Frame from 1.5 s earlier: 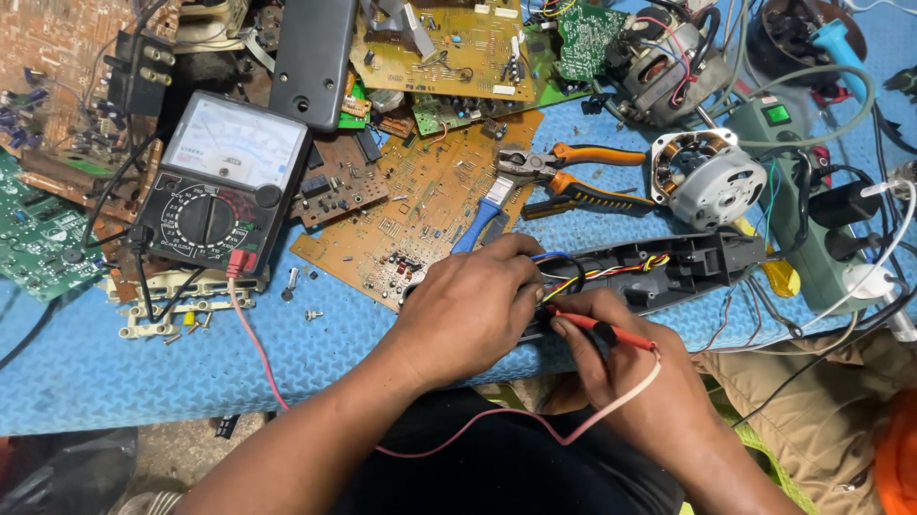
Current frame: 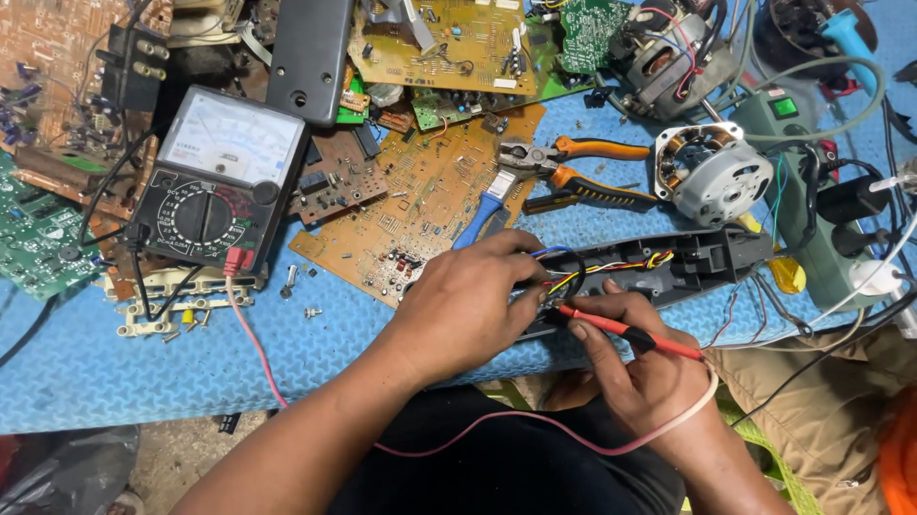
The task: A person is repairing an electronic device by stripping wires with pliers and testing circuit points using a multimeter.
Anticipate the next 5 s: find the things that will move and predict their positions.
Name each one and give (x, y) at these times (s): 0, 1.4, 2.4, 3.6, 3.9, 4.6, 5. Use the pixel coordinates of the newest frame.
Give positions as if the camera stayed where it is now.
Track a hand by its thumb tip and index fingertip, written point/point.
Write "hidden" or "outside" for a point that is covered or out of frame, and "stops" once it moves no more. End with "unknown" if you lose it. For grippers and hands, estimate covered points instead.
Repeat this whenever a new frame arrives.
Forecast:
red multimeter test probe: (630, 333) (603, 310) (640, 313) (610, 319) (606, 321) (650, 322) (642, 323)
right hand: (583, 332)/(578, 306) (565, 319)/(565, 315) (586, 321)/(586, 305) (563, 326)/(560, 324) (565, 325)/(565, 316) (594, 322)/(594, 304) (586, 325)/(587, 312)

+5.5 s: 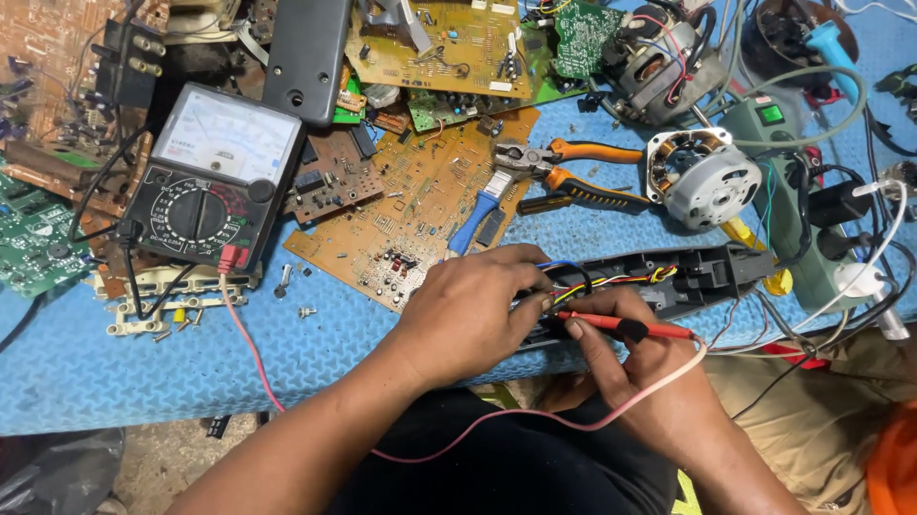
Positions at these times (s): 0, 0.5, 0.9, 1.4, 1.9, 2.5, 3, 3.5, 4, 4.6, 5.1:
red multimeter test probe: (628, 326) (624, 317) (614, 319) (619, 319) (630, 325) (626, 328) (626, 330) (615, 332) (602, 326) (638, 319) (652, 336)
right hand: (575, 329)/(579, 314) (573, 324)/(575, 307) (569, 325)/(566, 299) (568, 326)/(570, 297) (578, 331)/(576, 309) (578, 333)/(574, 310) (576, 336)/(575, 308) (568, 334)/(560, 313) (562, 333)/(556, 308) (580, 325)/(574, 308) (594, 331)/(583, 309)

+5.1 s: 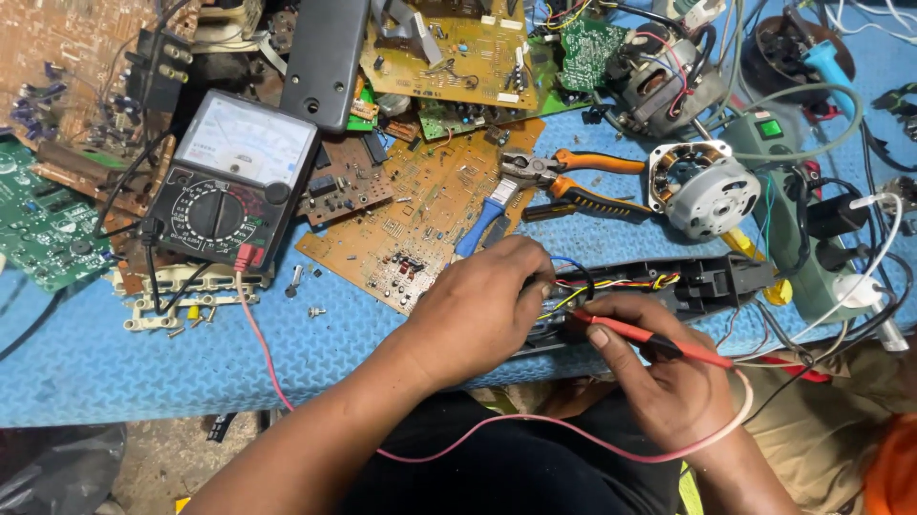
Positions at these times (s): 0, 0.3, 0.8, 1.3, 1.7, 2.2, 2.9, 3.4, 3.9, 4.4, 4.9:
red multimeter test probe: (653, 339) (649, 355) (658, 361) (658, 363) (650, 362) (690, 363) (685, 388) (758, 357) (690, 372) (643, 369) (627, 364)
left hand: (541, 286)/(541, 286) (549, 277)/(543, 271) (545, 326)/(550, 305) (542, 315)/(535, 315) (519, 306)/(542, 294) (537, 311)/(538, 300) (530, 312)/(530, 306) (534, 311)/(535, 307) (522, 300)/(543, 292) (540, 317)/(549, 307) (528, 301)/(535, 300)
right hand: (597, 333)/(586, 312) (593, 342)/(584, 321) (603, 348)/(595, 326) (604, 349)/(596, 329) (591, 349)/(584, 328) (643, 339)/(639, 310) (628, 356)/(616, 333) (712, 321)/(717, 295) (642, 348)/(650, 320) (591, 351)/(589, 326) (576, 345)/(573, 326)

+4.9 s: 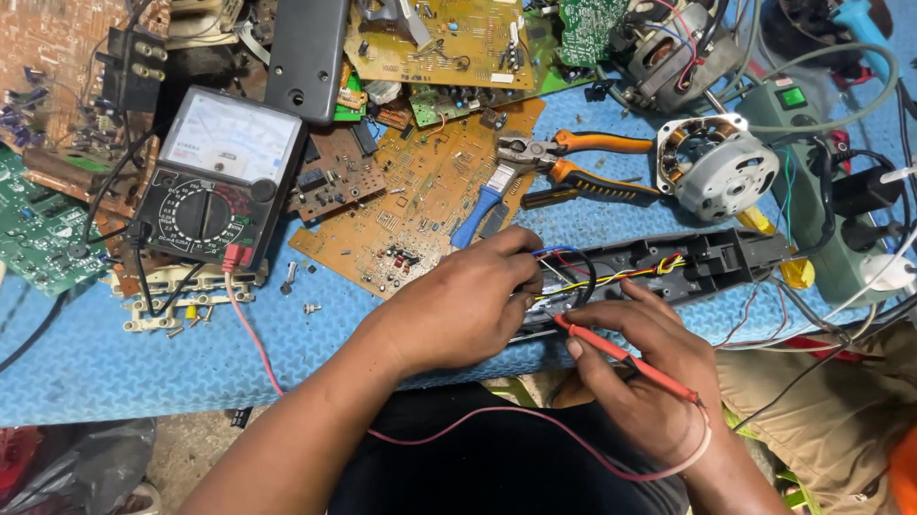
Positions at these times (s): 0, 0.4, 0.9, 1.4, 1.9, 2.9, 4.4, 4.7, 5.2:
red multimeter test probe: (628, 359) (614, 346) (607, 321) (600, 300) (598, 292) (584, 296) (593, 290) (584, 294) (580, 304)
right hand: (574, 339)/(570, 320) (563, 337)/(562, 315) (561, 325)/(557, 302) (556, 313)/(555, 300) (555, 309)/(555, 296) (549, 315)/(548, 298) (553, 312)/(555, 295) (550, 316)/(549, 303) (549, 322)/(550, 300)

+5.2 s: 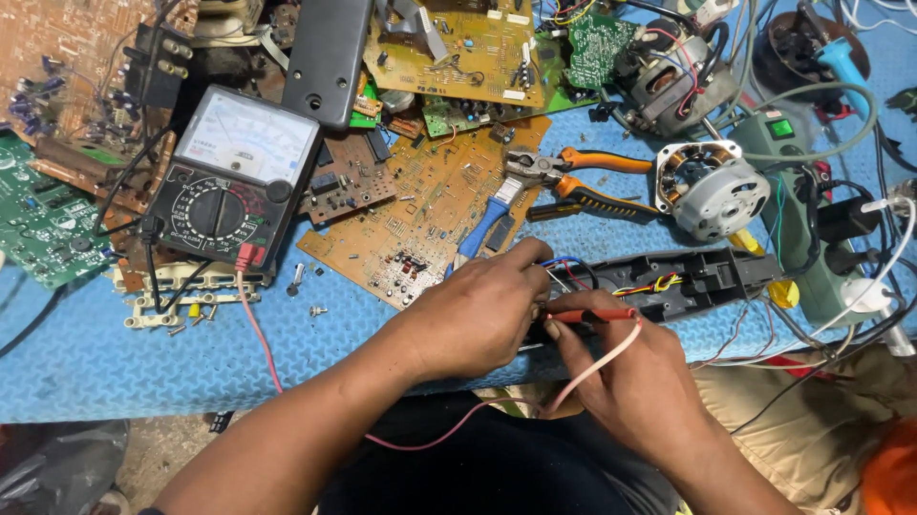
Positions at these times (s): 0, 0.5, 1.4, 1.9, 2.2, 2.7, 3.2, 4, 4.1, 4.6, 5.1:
red multimeter test probe: (589, 315) (599, 322) (661, 352) (773, 335) (755, 328) (772, 336) (767, 321) (741, 317) (744, 319) (746, 314) (715, 305)
long black open device housing with wires: (609, 288) (610, 287) (621, 290) (622, 307) (613, 310) (611, 306) (614, 300) (608, 307) (613, 308) (611, 305) (603, 298)
left hand: (537, 304)/(537, 304) (536, 305)/(540, 299) (533, 315)/(536, 302) (539, 331)/(545, 307) (663, 309)/(649, 299) (688, 292)/(670, 286) (682, 282)/(682, 269) (669, 287)/(675, 285) (674, 284)/(680, 288) (674, 282)/(682, 289) (685, 280)/(683, 288)
right hand: (558, 332)/(559, 310) (563, 333)/(561, 313) (608, 341)/(613, 324) (721, 320)/(730, 296) (705, 319)/(719, 291) (719, 325)/(738, 298) (719, 311)/(739, 285) (724, 312)/(719, 292) (717, 303)/(721, 293) (714, 300)/(719, 293) (696, 299)/(701, 293)

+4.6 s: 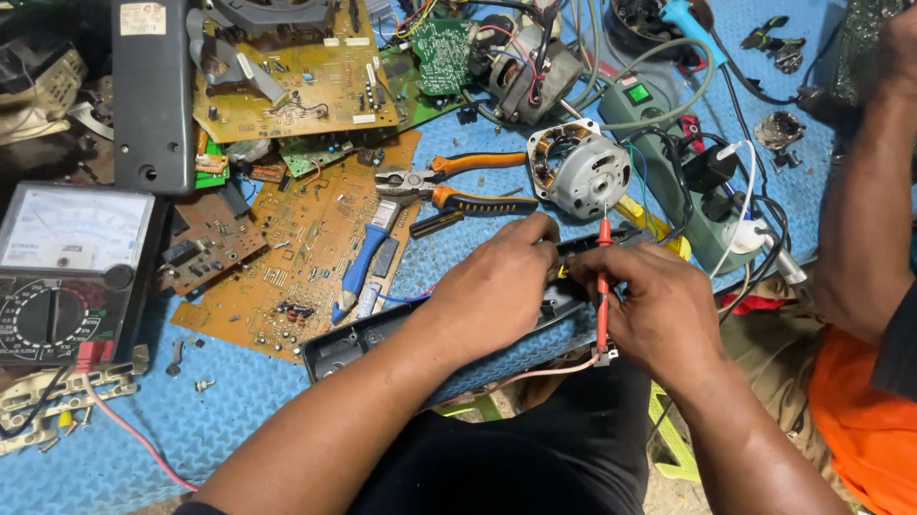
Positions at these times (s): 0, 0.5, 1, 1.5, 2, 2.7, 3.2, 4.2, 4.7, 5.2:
red multimeter test probe: (603, 286) (584, 281) (593, 271) (601, 263) (598, 268) stops
left hand: (537, 269)/(551, 272) (545, 265)/(551, 272) (548, 266)/(550, 265) (558, 277)/(554, 265) (554, 281)/(551, 268) (556, 288)/(552, 268) (562, 279)/(551, 262) (556, 277)/(544, 263) stops
right hand: (574, 278)/(576, 270) (568, 279)/(569, 273) (596, 277)/(566, 259) (596, 274)/(574, 248) (604, 277)/(574, 257) (594, 281)/(566, 256) (591, 278)/(570, 251) (593, 274)/(577, 265) (593, 288)/(574, 273) (586, 284)/(575, 265)

